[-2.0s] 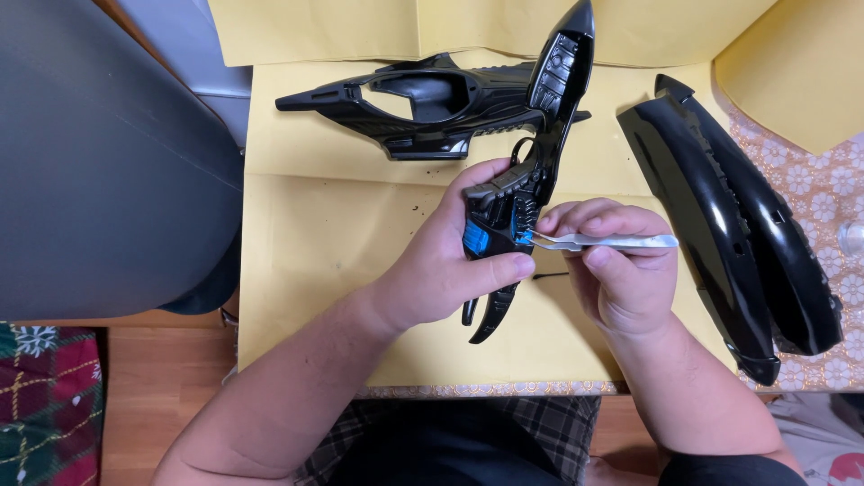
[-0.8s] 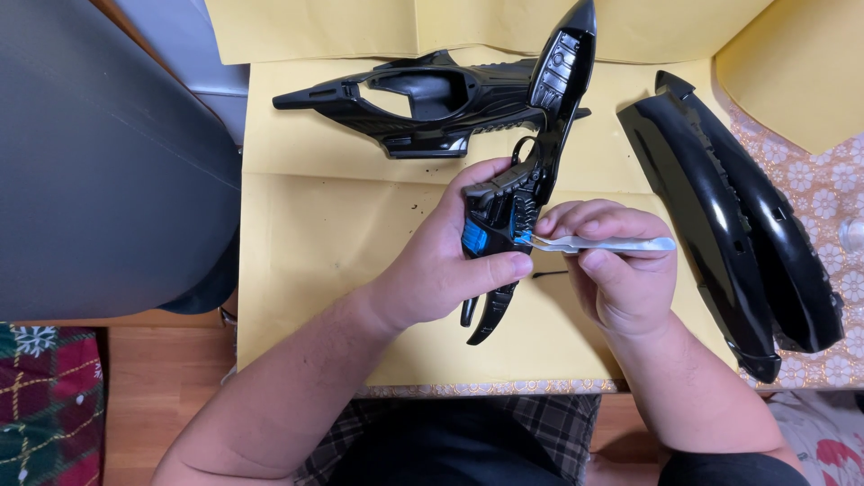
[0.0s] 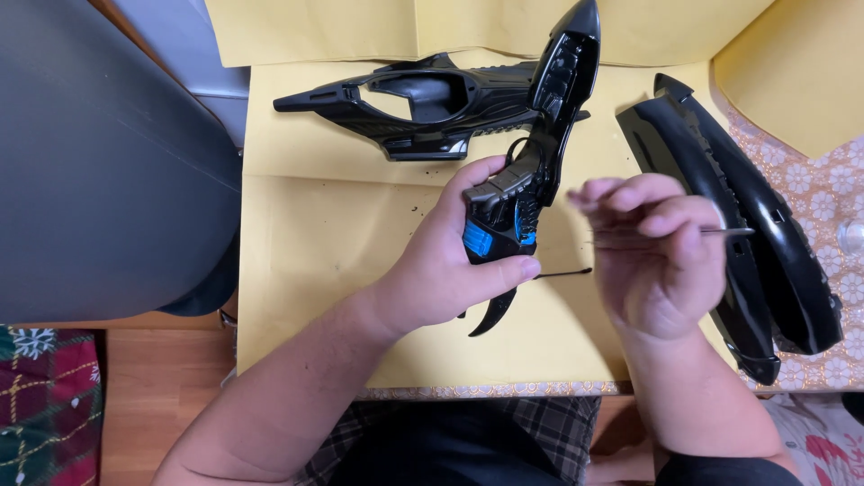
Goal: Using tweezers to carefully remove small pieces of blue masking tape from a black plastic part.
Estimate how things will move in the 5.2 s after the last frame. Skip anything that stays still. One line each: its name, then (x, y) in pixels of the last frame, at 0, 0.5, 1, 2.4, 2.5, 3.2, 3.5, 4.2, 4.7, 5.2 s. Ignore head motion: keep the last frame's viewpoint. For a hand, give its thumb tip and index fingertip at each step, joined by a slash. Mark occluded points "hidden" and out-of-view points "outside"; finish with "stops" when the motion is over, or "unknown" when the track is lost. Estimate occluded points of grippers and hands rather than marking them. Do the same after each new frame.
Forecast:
black plastic toy part with blue tape: (527, 180) (536, 165) (531, 174) (525, 169) (522, 165) stops
curved metal tweezers: (655, 235) (566, 276) (553, 279) (636, 251) (629, 224) (606, 267) (606, 262) (607, 261) (598, 241) (604, 245)
left hand: (532, 267)/(510, 166) (531, 261)/(509, 161) (515, 261)/(502, 164) (521, 260)/(496, 166) (518, 258)/(498, 163) (517, 251)/(493, 153) (516, 250)/(490, 149) (518, 252)/(486, 148) stops
right hand: (687, 227)/(651, 231) (539, 247)/(543, 238) (532, 248)/(537, 239) (738, 195)/(649, 206) (722, 197)/(644, 207) (610, 269)/(614, 258) (613, 266)/(614, 253) (611, 264)/(611, 255) (611, 243)/(603, 234) (615, 243)/(612, 237)

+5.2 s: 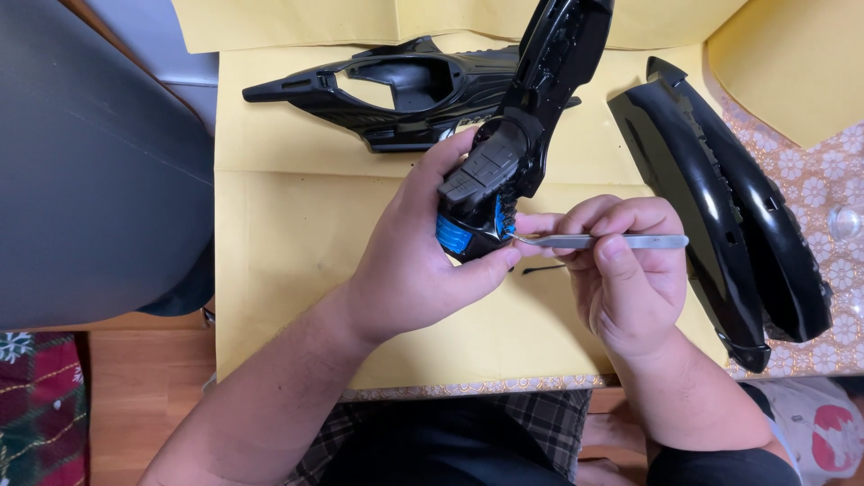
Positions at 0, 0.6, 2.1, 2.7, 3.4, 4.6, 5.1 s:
black plastic toy part with blue tape: (510, 153) (501, 147) (480, 136) (509, 162) (482, 201) (473, 203) (470, 200)
curved metal tweezers: (598, 242) (596, 259) (538, 247) (592, 229) (521, 245) stops
left hand: (514, 247)/(475, 137) (502, 238)/(456, 135) (498, 226)/(437, 124) (497, 254)/(476, 151) (435, 267)/(461, 195) (429, 258)/(453, 200) (427, 254)/(452, 196)
right hand: (609, 240)/(606, 232) (608, 262)/(605, 251) (556, 281)/(556, 281) (570, 233)/(567, 217) (497, 249)/(504, 247) (485, 246)/(495, 243) (488, 244)/(498, 242)

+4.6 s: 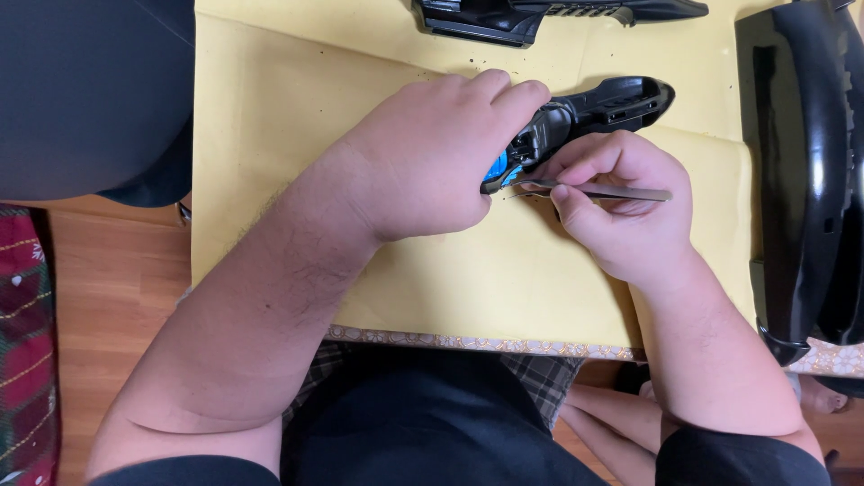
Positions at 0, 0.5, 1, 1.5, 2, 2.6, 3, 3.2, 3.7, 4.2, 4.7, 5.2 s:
black plastic toy part with blue tape: (551, 127) (550, 122) (549, 124) (551, 124) (551, 124) (553, 124) (553, 123) (553, 123) (553, 123) (554, 123) (590, 98) (645, 23)
curved metal tweezers: (594, 190) (598, 190) (593, 191) (598, 189) (599, 189) (599, 191) (601, 190) (601, 189) (603, 187) (608, 187) (718, 211) (666, 162)
left hand: (476, 190)/(526, 118) (477, 185)/(527, 112) (478, 187)/(523, 115) (479, 189)/(527, 117) (479, 187)/(526, 116) (478, 188)/(526, 117) (478, 188)/(525, 119) (478, 190)/(525, 117) (476, 192)/(527, 116) (483, 191)/(528, 116) (546, 216)/(569, 59) (564, 172)/outside
right hand: (555, 187)/(573, 185) (559, 185)/(578, 185) (554, 184)/(569, 186) (559, 184)/(574, 187) (559, 184)/(573, 186) (558, 185)/(575, 185) (560, 183)/(575, 186) (561, 182)/(577, 185) (562, 181)/(577, 183) (567, 179)/(580, 183) (746, 165)/(676, 220) (608, 144)/(611, 140)

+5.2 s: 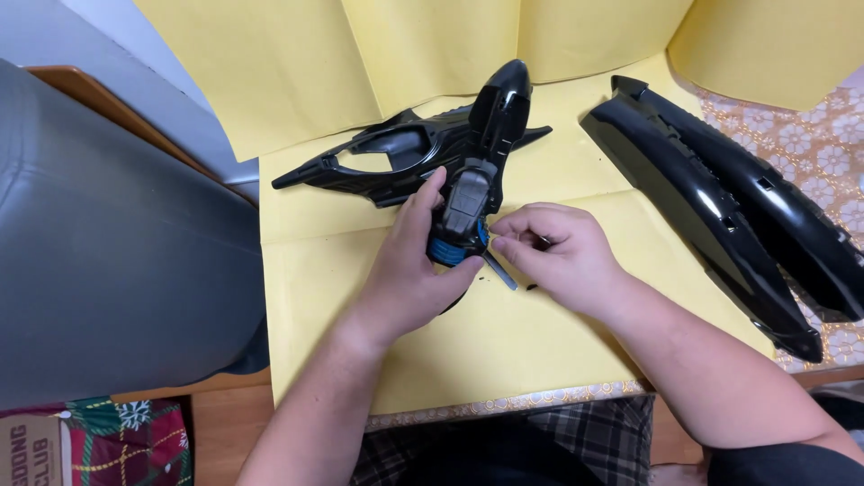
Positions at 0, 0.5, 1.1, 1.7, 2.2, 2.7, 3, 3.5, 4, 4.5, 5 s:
black plastic toy part with blue tape: (478, 175) (492, 184) (492, 182) (501, 192) (485, 181) (489, 185) (488, 186) (483, 185) stops
curved metal tweezers: (537, 242) (536, 251) (530, 260) (533, 252) (546, 246) (532, 268) (522, 273) (523, 267) (522, 267) (528, 260) (549, 248)
left hand: (472, 266)/(439, 171) (481, 266)/(457, 174) (481, 259)/(455, 175) (487, 261)/(471, 182) (483, 264)/(445, 174) stops
right hand: (496, 241)/(495, 238) (508, 239)/(500, 248) (507, 247)/(503, 252) (510, 241)/(510, 251) (515, 232)/(514, 242) (508, 238)/(508, 245) (502, 244)/(509, 245) (502, 240)/(504, 245) (498, 239)/(504, 248) (500, 239)/(505, 251) (523, 226)/(513, 234)

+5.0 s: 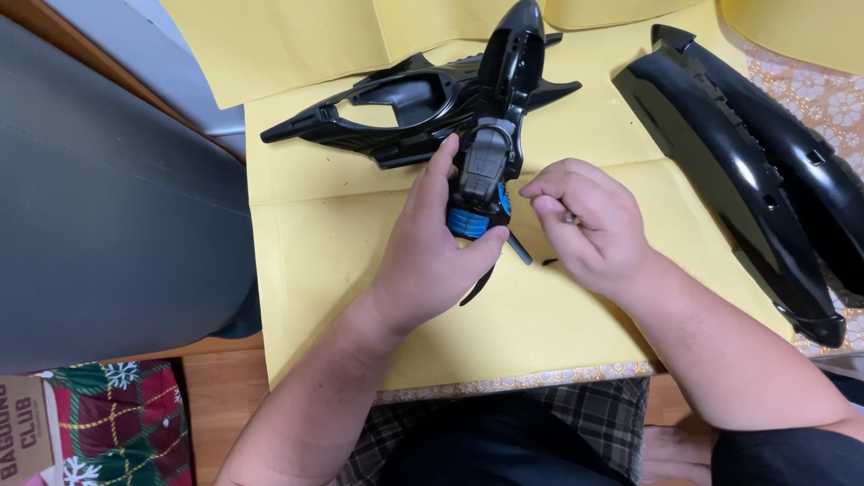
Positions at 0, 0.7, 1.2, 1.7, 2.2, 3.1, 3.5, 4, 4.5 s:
curved metal tweezers: (570, 216) (617, 211) (596, 212) (582, 187) (590, 190) (590, 180) (623, 215) (595, 264) (585, 279)
left hand: (497, 237)/(450, 138) (492, 234)/(468, 141) (494, 232)/(457, 129) (501, 236)/(456, 131) (497, 232)/(450, 125) (503, 233)/(457, 128) (489, 237)/(487, 148) (498, 243)/(486, 150) (502, 240)/(477, 148)
right hand: (540, 191)/(529, 201) (597, 221)/(602, 206) (576, 219)/(584, 207) (577, 191)/(569, 186) (576, 193)/(576, 185) (593, 179)/(579, 181) (592, 224)/(586, 201) (564, 253)/(567, 243) (568, 261)/(551, 254)

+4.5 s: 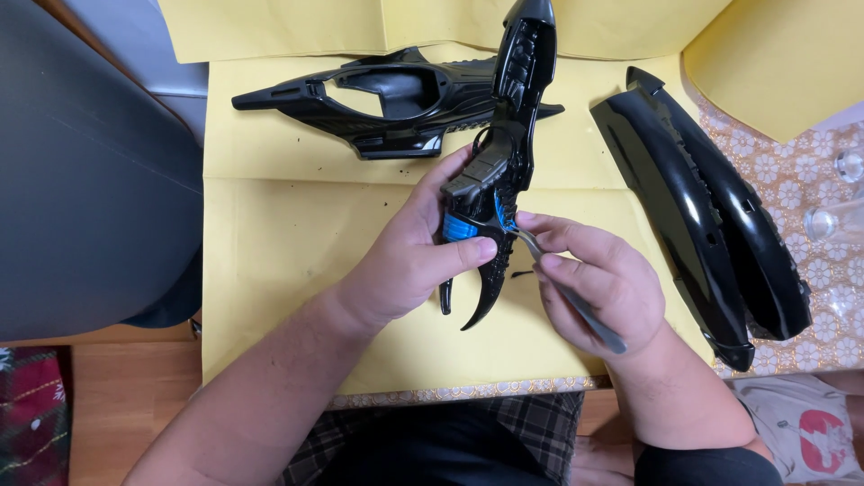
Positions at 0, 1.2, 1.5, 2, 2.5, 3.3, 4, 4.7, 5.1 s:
curved metal tweezers: (570, 293) (581, 251) (586, 257) (581, 254) (581, 250) (587, 250) (584, 253) (572, 275) (562, 281)
right hand: (552, 274)/(544, 265) (549, 245)/(559, 232) (556, 250)/(565, 236) (549, 245)/(559, 235) (550, 247)/(564, 233) (558, 247)/(570, 233) (552, 245)/(566, 234) (544, 255)/(553, 247) (537, 259)/(545, 251)

